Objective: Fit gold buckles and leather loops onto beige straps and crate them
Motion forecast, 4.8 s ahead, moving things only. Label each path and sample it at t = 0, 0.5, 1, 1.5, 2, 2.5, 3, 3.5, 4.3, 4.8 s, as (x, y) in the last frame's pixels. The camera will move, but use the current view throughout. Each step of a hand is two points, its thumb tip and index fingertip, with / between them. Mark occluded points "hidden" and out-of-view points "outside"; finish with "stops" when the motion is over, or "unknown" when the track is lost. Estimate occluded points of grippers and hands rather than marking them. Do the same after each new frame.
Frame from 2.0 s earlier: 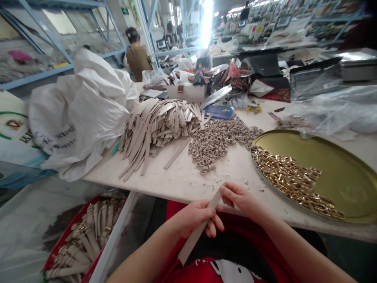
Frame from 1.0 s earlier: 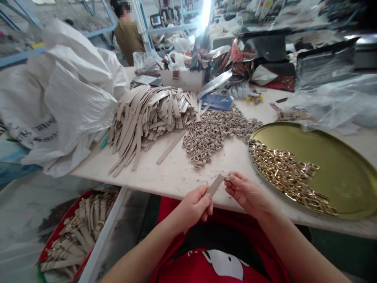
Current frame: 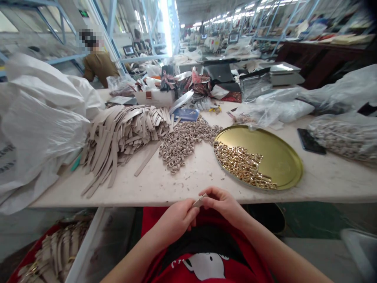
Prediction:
beige leather strap: (197, 204) (192, 185) (194, 175) (195, 216) (198, 203) (200, 201) (203, 197) (207, 205) (205, 210) (205, 213)
gold buckle: hidden hidden (215, 161) (206, 190) (210, 190) (203, 195) (199, 197) (204, 204) (201, 213) (201, 216)
left hand: (198, 207)/(200, 213) (193, 184)/(195, 193) (196, 176)/(197, 183) (206, 195)/(204, 196) (199, 203)/(200, 213) (204, 200)/(203, 211) (204, 199)/(202, 212) (206, 209)/(206, 222) (202, 213)/(202, 228) (208, 220)/(200, 230)
right hand: (202, 200)/(200, 197) (221, 157)/(220, 157) (213, 161)/(219, 164) (205, 193)/(207, 197) (210, 188)/(208, 184) (205, 192)/(200, 189) (204, 193)/(197, 192) (210, 199)/(204, 200) (204, 213)/(205, 213) (205, 217)/(208, 219)

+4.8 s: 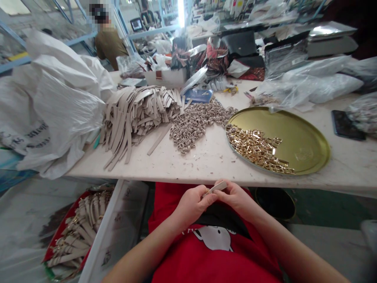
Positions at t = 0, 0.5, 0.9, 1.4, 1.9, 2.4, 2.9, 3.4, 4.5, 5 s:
beige leather strap: (213, 189) (197, 169) (194, 158) (189, 163) (188, 162) (186, 164) (188, 168) (185, 166) (184, 171) (182, 168)
left hand: (216, 194)/(207, 203) (203, 166)/(203, 172) (197, 155)/(197, 162) (194, 157)/(194, 165) (192, 158)/(192, 165) (189, 160)/(190, 167) (191, 164)/(193, 170) (188, 162)/(190, 169) (187, 168)/(188, 175) (185, 165)/(187, 172)
right hand: (213, 192)/(216, 194) (216, 141)/(213, 142) (211, 125)/(210, 126) (215, 137)/(212, 136) (208, 135)/(208, 136) (200, 133)/(202, 135) (201, 139)/(201, 138) (210, 134)/(210, 136) (195, 141)/(196, 141) (193, 148)/(193, 149)

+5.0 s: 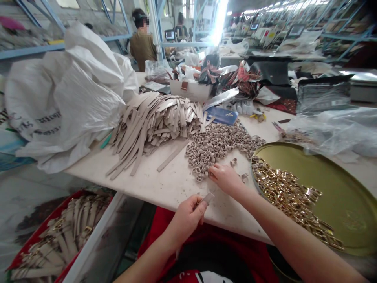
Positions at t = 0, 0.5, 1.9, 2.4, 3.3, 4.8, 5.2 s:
beige leather strap: (201, 204) (223, 207) (224, 212) (225, 217) (227, 243) (232, 263) (234, 278)
gold buckle: hidden hidden hidden hidden hidden (257, 261) outside
beige leather loop: (210, 171) (231, 204) (227, 210) (229, 217) (232, 247) (237, 264) (234, 263)
left hand: (206, 203)/(206, 211) (224, 209)/(221, 219) (223, 215)/(222, 224) (224, 221)/(224, 216) (228, 245)/(225, 220) (247, 281)/(234, 266) outside
right hand: (212, 176)/(212, 176) (235, 204)/(235, 209) (231, 208)/(231, 210) (231, 218)/(231, 224) (241, 249)/(233, 244) (240, 260)/(240, 260) (242, 280)/outside

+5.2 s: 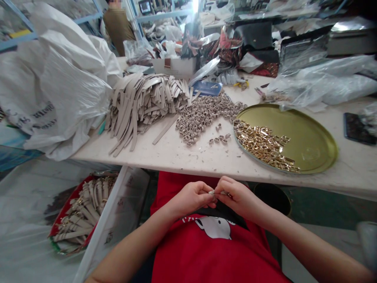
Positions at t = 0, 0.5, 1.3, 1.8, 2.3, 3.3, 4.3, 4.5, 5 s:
beige leather strap: (212, 193) (207, 187) (209, 193) (209, 196) (213, 194) (208, 174) (200, 149) stops
beige leather strap: (165, 130) (165, 130) (165, 130) (165, 130) (165, 130) (165, 130) (195, 146) (198, 152) (209, 167)
gold buckle: (227, 194) (225, 186) hidden hidden (223, 193) (216, 177) (219, 153) stops
beige leather loop: (213, 187) (211, 188) (210, 193) hidden hidden hidden (214, 154) stops
beige leather loop: hidden hidden hidden hidden hidden hidden (215, 137) (217, 139) (224, 160)
left hand: (219, 196)/(216, 197) (213, 191)/(210, 191) (210, 198)/(205, 203) (213, 199)/(207, 209) (214, 198)/(208, 204) (212, 179)/(206, 181) (193, 150)/(195, 148) (198, 157)/(200, 155) (206, 173)/(205, 177)
right hand: (218, 194)/(219, 200) (214, 187)/(217, 189) (215, 192)/(216, 192) (218, 197)/(215, 201) (217, 195)/(216, 196) (214, 175)/(210, 174) (216, 138)/(217, 140) (216, 140)/(216, 140) (225, 157)/(225, 164)

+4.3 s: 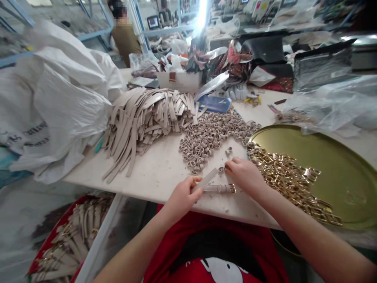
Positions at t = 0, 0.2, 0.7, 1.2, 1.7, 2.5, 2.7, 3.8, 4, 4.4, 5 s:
beige leather strap: (203, 182) (207, 194) (226, 228) (227, 245) (227, 209) (226, 206) (234, 217) (236, 230) (231, 224) (225, 219) (239, 248)
gold buckle: hidden hidden hidden hidden hidden (265, 162) (245, 202) (229, 225) (226, 227) (222, 222) (227, 239)
beige leather loop: (227, 167) (229, 171) (245, 214) (229, 234) (219, 210) (221, 208) hidden hidden hidden hidden hidden
left hand: (202, 190)/(203, 184) (207, 202)/(210, 195) (220, 232)/(218, 234) (228, 240)/(222, 255) (224, 215)/(227, 213) (225, 208)/(224, 214) (246, 214)/(240, 214) (230, 237)/(230, 240) (227, 229)/(224, 234) (224, 220)/(223, 234) (237, 245)/(218, 246)
right hand: (228, 169)/(229, 170) (228, 172)/(228, 171) (247, 213)/(245, 217) (233, 239)/(229, 228) (239, 207)/(238, 197) (265, 164)/(263, 169) (248, 201)/(248, 201) (233, 230)/(230, 224) (231, 227)/(231, 230) (226, 219)/(225, 220) (235, 250)/(239, 252)

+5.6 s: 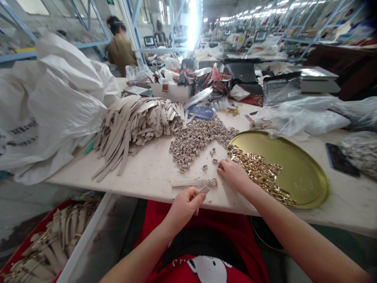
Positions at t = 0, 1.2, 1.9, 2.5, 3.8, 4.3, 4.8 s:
beige leather strap: (200, 193) (211, 210) (211, 218) (208, 210) (215, 220) (212, 211) (193, 188)
gold buckle: hidden hidden hidden (213, 206) (228, 212) (227, 210) (222, 197)
beige leather loop: (219, 169) (216, 206) (210, 219) (210, 210) hidden (214, 211) hidden
left hand: (204, 195)/(200, 203) (210, 215)/(206, 227) (209, 219)/(207, 215) (210, 209)/(204, 211) (221, 223)/(217, 238) (217, 214)/(211, 227) (162, 158)/(162, 156)
right hand: (220, 168)/(220, 169) (215, 210)/(221, 207) (223, 213)/(212, 219) (212, 208)/(214, 214) (222, 209)/(220, 216) (218, 205)/(212, 205) (205, 189)/(204, 178)

